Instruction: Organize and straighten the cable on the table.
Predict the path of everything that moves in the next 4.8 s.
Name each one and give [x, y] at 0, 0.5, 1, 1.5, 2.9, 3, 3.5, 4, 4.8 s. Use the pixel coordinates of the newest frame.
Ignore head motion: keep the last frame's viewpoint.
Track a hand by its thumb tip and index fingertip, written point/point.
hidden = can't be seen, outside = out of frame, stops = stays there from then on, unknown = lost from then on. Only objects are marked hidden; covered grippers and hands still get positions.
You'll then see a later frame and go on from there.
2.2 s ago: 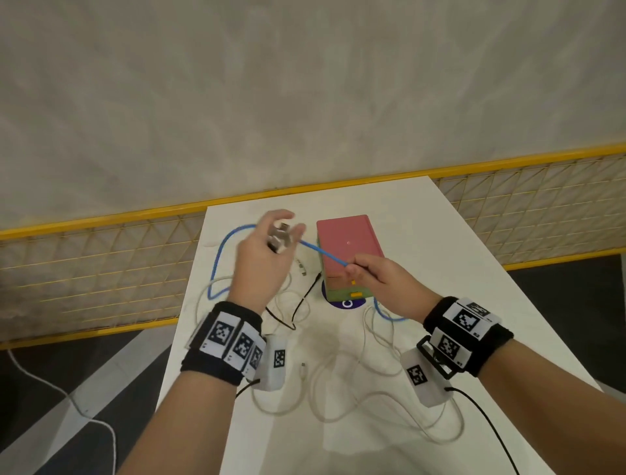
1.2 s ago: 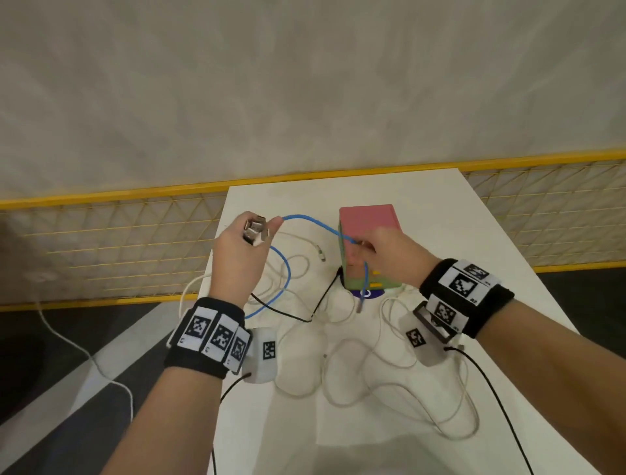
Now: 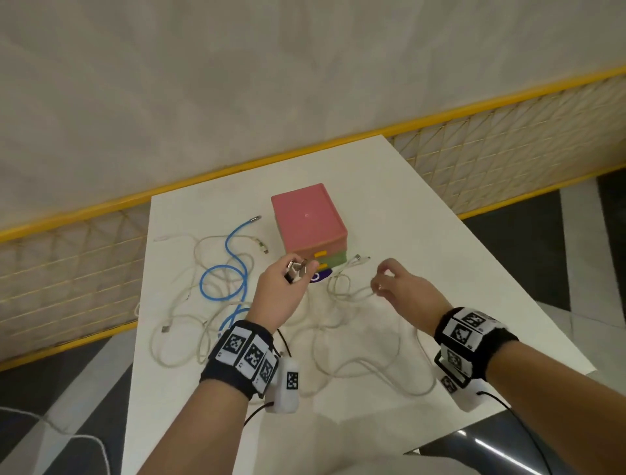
bunch of white, blue and black cables: [295, 274] [290, 260] [299, 265] [280, 243] [246, 239] [219, 250] [225, 249] [235, 246] [259, 258]
left hand: [314, 260]/[306, 270] [312, 243]/[311, 247] [319, 253]/[323, 252] [292, 219]/[296, 231] [252, 214]/[249, 231] [202, 199]/[202, 221] [209, 196]/[207, 214] [232, 209]/[226, 221] [277, 244]/[267, 247]
right hand: [380, 291]/[377, 290] [376, 261]/[364, 264] [324, 230]/[315, 245] [310, 258]/[304, 259] [318, 245]/[321, 265] [331, 249]/[335, 268] [326, 250]/[328, 264] [322, 256]/[329, 271] [297, 242]/[286, 253]

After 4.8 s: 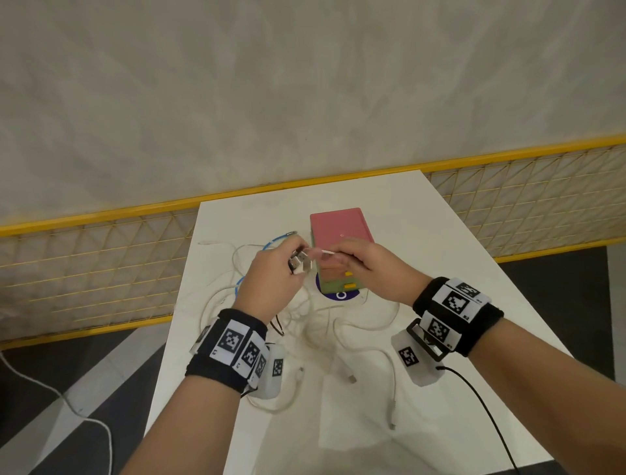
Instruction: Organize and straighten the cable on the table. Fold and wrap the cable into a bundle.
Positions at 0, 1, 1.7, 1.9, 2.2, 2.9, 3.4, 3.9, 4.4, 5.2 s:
bunch of white, blue and black cables: [300, 264] [269, 291] [292, 266] [281, 265] [293, 267] [316, 290] [321, 289] [342, 305] [334, 281] [343, 298]
left hand: [318, 253]/[308, 256] [293, 273]/[278, 282] [312, 242]/[310, 257] [274, 210]/[276, 233] [300, 212]/[298, 232] [334, 206]/[334, 231] [335, 205]/[325, 224] [341, 231]/[347, 237] [306, 191]/[300, 162] [341, 241]/[345, 236]
right hand: [337, 254]/[324, 263] [351, 363]/[343, 367] [322, 279]/[316, 243] [337, 291]/[329, 299] [334, 292]/[333, 229] [308, 256]/[314, 266] [310, 258]/[320, 264] [327, 249]/[328, 270] [323, 231]/[332, 264] [323, 265]/[333, 284]

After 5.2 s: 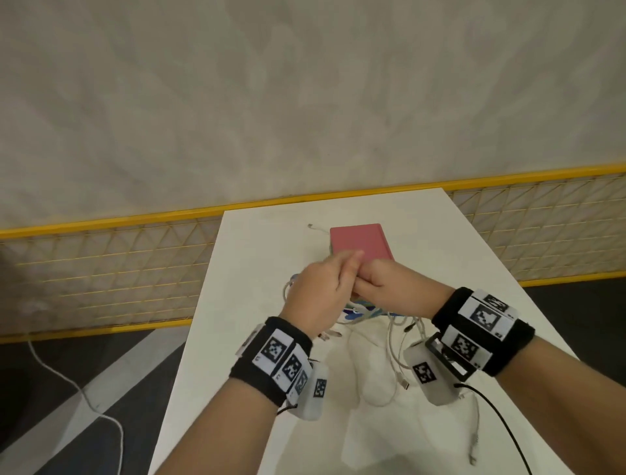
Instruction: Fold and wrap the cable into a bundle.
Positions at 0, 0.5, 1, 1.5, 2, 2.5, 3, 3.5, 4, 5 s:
bunch of white, blue and black cables: [362, 313] [358, 280] [338, 268] [351, 314] [362, 270] [340, 289] [352, 312] [369, 277] [339, 258] [336, 256]
left hand: [362, 257]/[366, 252] [304, 229]/[313, 219] [284, 207]/[296, 200] [357, 246]/[353, 253] [324, 211]/[298, 250] [323, 208]/[308, 251] [354, 251]/[342, 259] [333, 217]/[305, 254] [313, 190]/[286, 228] [316, 184]/[298, 228]
right hand: [344, 279]/[353, 299] [419, 298]/[390, 286] [358, 274]/[346, 270] [338, 273]/[336, 284] [377, 304]/[381, 279] [335, 263]/[336, 271] [335, 279]/[339, 285] [372, 289]/[370, 266] [382, 274]/[374, 259] [354, 269]/[355, 215]

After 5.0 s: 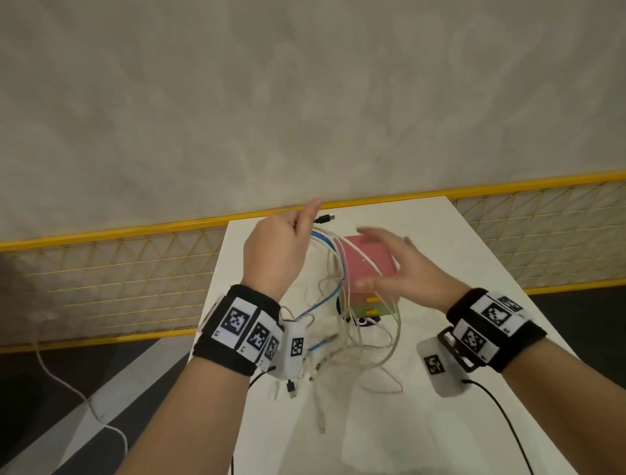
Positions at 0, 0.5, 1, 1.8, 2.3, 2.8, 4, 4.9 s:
bunch of white, blue and black cables: [337, 269] [347, 267] [341, 233] [325, 219] [350, 268] [352, 321] [369, 266] [377, 291]
left hand: [317, 198]/[299, 241] [338, 227]/[311, 251] [294, 163]/[290, 203] [266, 149]/[274, 187] [336, 193]/[335, 211] [377, 229]/[339, 187] [341, 282]/[339, 286] [374, 289]/[367, 285]
right hand: [356, 282]/[357, 227] [337, 257]/[331, 226] [378, 306]/[376, 309] [425, 326]/[429, 311] [383, 300]/[413, 224] [345, 287]/[343, 274] [406, 256]/[388, 246] [388, 295]/[385, 286]

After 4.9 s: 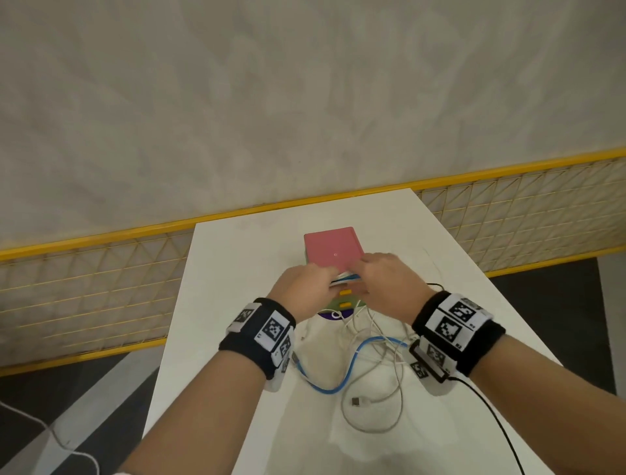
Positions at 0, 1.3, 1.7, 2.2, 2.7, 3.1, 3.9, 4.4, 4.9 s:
bunch of white, blue and black cables: [347, 284] [349, 280] [340, 277] [360, 335] [336, 251] [320, 257] [300, 285] [329, 279] [325, 278]
left hand: [344, 282]/[337, 279] [348, 233]/[361, 258] [339, 240]/[340, 253] [378, 321]/[379, 250] [322, 243]/[319, 263] [349, 247]/[337, 272] [303, 235]/[306, 251] [341, 277]/[336, 284] [354, 258]/[342, 292]
right hand: [358, 286]/[355, 278] [328, 277]/[321, 271] [316, 286]/[317, 279] [339, 291]/[339, 298] [364, 263]/[368, 280] [330, 273]/[336, 290] [347, 285]/[357, 295] [346, 275]/[340, 271] [336, 287]/[336, 304]

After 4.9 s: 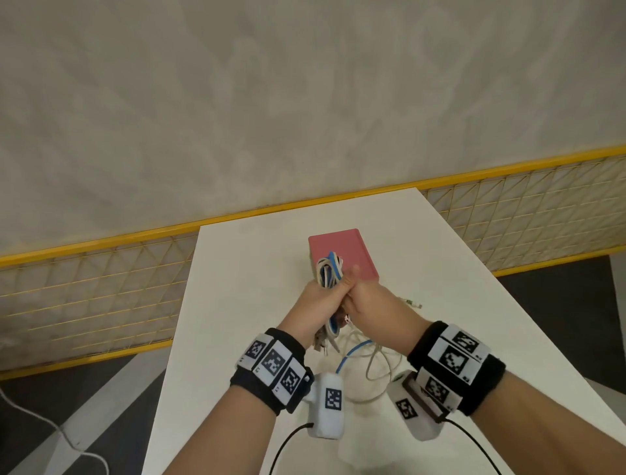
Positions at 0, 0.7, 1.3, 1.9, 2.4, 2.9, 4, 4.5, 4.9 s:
bunch of white, blue and black cables: [331, 284] [295, 263] [280, 259] [318, 297] [307, 287] [302, 274] [244, 242] [232, 240] [281, 245]
left hand: [360, 264]/[348, 298] [294, 214]/[295, 235] [291, 208]/[284, 241] [345, 295]/[321, 300] [329, 270]/[314, 296] [324, 265]/[321, 270] [251, 212]/[240, 218] [239, 210]/[227, 214] [301, 223]/[292, 228]
right hand: [342, 293]/[342, 310] [344, 306]/[345, 256] [324, 305]/[311, 272] [343, 289]/[334, 253] [358, 275]/[361, 290] [323, 304]/[321, 289] [364, 303]/[342, 270] [380, 298]/[380, 273] [301, 286]/[306, 297]

